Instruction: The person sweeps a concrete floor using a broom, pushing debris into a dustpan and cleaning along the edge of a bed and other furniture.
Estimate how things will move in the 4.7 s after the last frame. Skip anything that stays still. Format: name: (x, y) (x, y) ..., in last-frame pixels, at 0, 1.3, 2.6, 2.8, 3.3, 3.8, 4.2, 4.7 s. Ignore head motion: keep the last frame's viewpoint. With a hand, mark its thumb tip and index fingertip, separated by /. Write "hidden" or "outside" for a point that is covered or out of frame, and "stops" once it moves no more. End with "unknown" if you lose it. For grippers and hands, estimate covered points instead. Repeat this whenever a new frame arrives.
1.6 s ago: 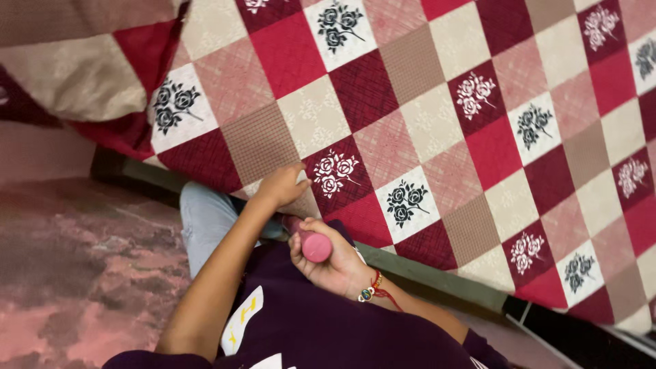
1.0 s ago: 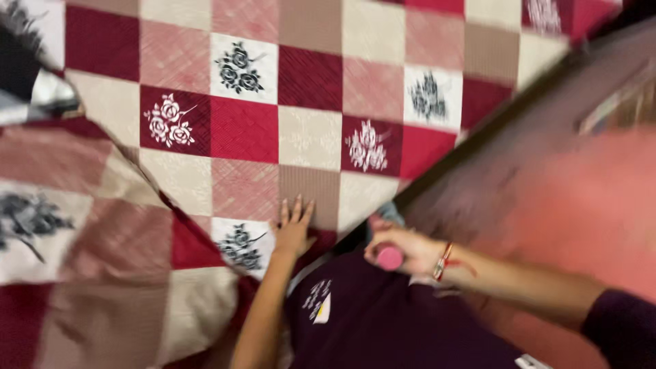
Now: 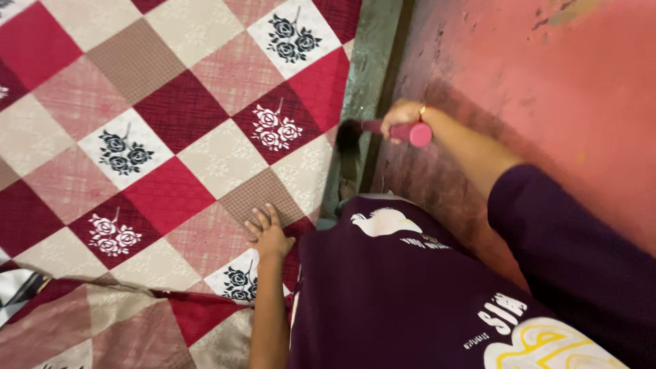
grass broom with pink handle: (377, 127) (388, 128) (380, 125) (396, 89) (375, 65) (380, 35) (384, 34) (377, 4)
left hand: (294, 239)/(266, 202) (295, 240)/(267, 200) (289, 229)/(270, 202) (291, 213)/(268, 193) (357, 83)/(350, 45) (356, 50)/(352, 18) stops
right hand: (385, 135)/(388, 135) (405, 177)/(402, 160) (382, 165)/(385, 151) (396, 129)/(400, 119) (379, 142)/(387, 117) (369, 95)/(382, 83) (378, 89)/(390, 70) (375, 82)/(386, 61)

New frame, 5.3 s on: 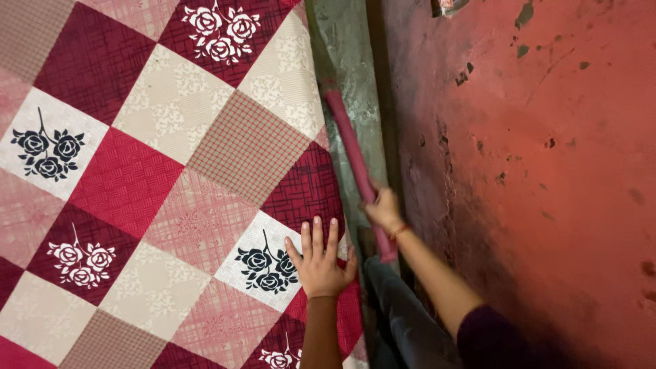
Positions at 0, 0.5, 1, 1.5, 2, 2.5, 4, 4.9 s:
grass broom with pink handle: (342, 119) (353, 147) (379, 196) (376, 156) (372, 171) (386, 121) (347, 129) (362, 151)
right hand: (362, 205)/(370, 179) (378, 274)/(384, 239) (372, 294)/(388, 268) (372, 238)/(385, 212) (367, 245)/(379, 221) (385, 204)/(403, 174) (355, 180)/(358, 164) (380, 219)/(384, 189)

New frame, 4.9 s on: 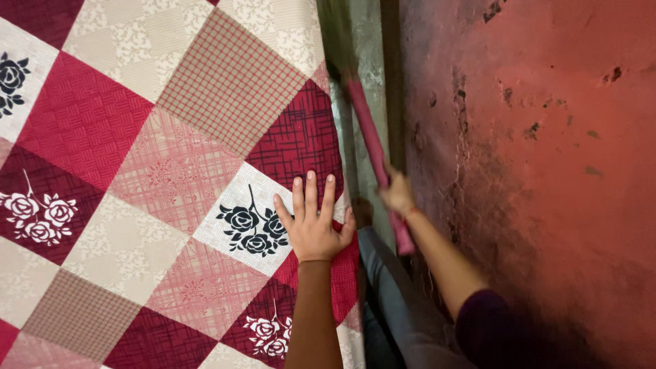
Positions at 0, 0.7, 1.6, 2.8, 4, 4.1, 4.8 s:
grass broom with pink handle: (363, 111) (366, 75) (354, 100) (363, 110) (360, 65) (361, 55) (345, 47)
right hand: (379, 187)/(385, 155) (371, 150)/(381, 119) (383, 197)/(389, 161) (387, 175)/(391, 146) (363, 132)/(378, 106) (361, 123)/(376, 97) (347, 117)/(362, 91)

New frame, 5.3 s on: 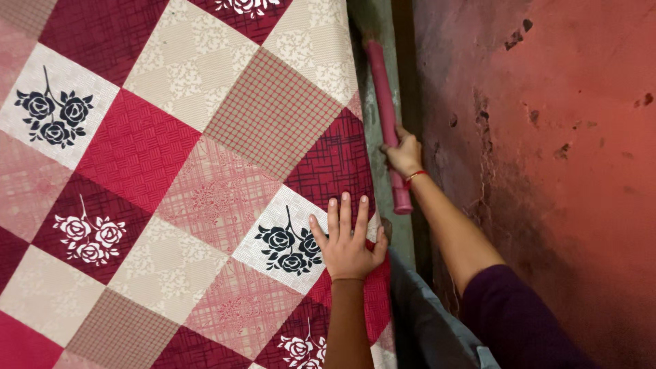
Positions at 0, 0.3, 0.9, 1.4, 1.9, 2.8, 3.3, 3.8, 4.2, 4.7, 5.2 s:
grass broom with pink handle: (380, 80) (373, 119) (374, 131) (361, 27) (391, 214) (413, 214) (428, 240) (385, 213) (433, 196) (435, 186) (421, 172)
left hand: (380, 228)/(364, 197) (380, 227)/(364, 198) (380, 227)/(365, 197) (385, 245)/(367, 214) outside/(379, 353) (377, 297)/(372, 275) (375, 297)/(368, 277) (378, 291)/(368, 271) (377, 292)/(368, 273) (377, 296)/(366, 275) (374, 199)/(353, 167)
right hand: (383, 147)/(394, 125) (386, 182)/(396, 152) (374, 166)/(383, 136) (374, 131)/(388, 102) (408, 305)/(416, 275) (417, 305)/(428, 277) (443, 357)/(459, 324) (385, 285)/(396, 256) (436, 311)/(451, 275) (452, 294)/(462, 254) (435, 259)/(443, 220)

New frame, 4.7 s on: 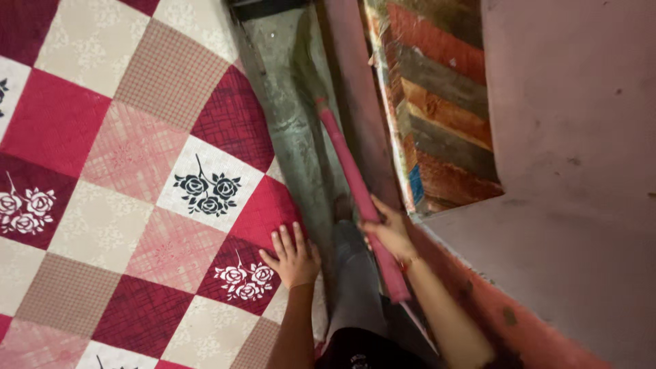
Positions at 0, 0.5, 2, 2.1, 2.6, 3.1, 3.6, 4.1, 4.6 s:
grass broom with pink handle: (338, 141) (327, 132) (318, 114) (329, 113) (293, 114) (321, 79) (315, 93) (327, 63) (327, 34)
left hand: (310, 243)/(296, 225) (282, 153)/(257, 128) (265, 99)/(239, 64) (263, 98)/(239, 63) (264, 97)/(241, 63) (264, 95)/(243, 63) (264, 99)/(244, 68) (269, 104)/(249, 76) (269, 107)/(251, 84)
right hand: (361, 225)/(370, 195) (346, 200)/(353, 170) (348, 195)/(355, 165) (363, 209)/(373, 174) (328, 173)/(335, 149) (369, 194)/(379, 152) (355, 176)/(360, 140) (363, 141)/(366, 106) (379, 133)/(384, 94)

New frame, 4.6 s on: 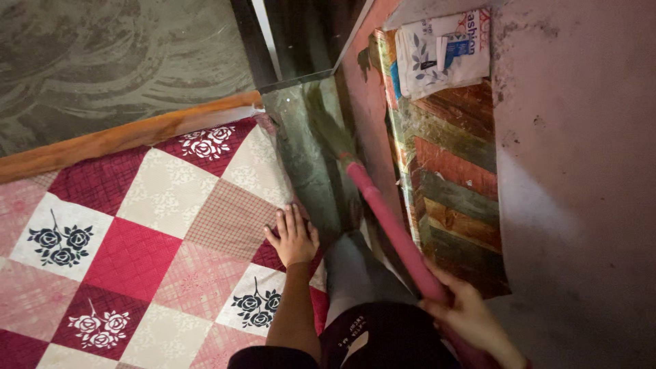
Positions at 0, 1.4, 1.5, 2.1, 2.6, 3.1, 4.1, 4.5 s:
grass broom with pink handle: (373, 197) (343, 132) (334, 125) (402, 202) (372, 169) (346, 118) (244, 48) (253, 64)
left hand: (310, 225)/(295, 206) (310, 229)/(295, 206) (311, 230)/(296, 206) (298, 216)/(289, 194) (294, 193)/(283, 166) (270, 199)/(252, 176) (258, 200)/(231, 181) (265, 188)/(240, 165)
right hand: (421, 306)/(422, 258) (378, 175)/(374, 164) (369, 171)/(362, 154) (483, 346)/(470, 271) (396, 236)/(400, 201) (384, 140)/(372, 146) (295, 51)/(281, 61) (377, 141)/(351, 98)

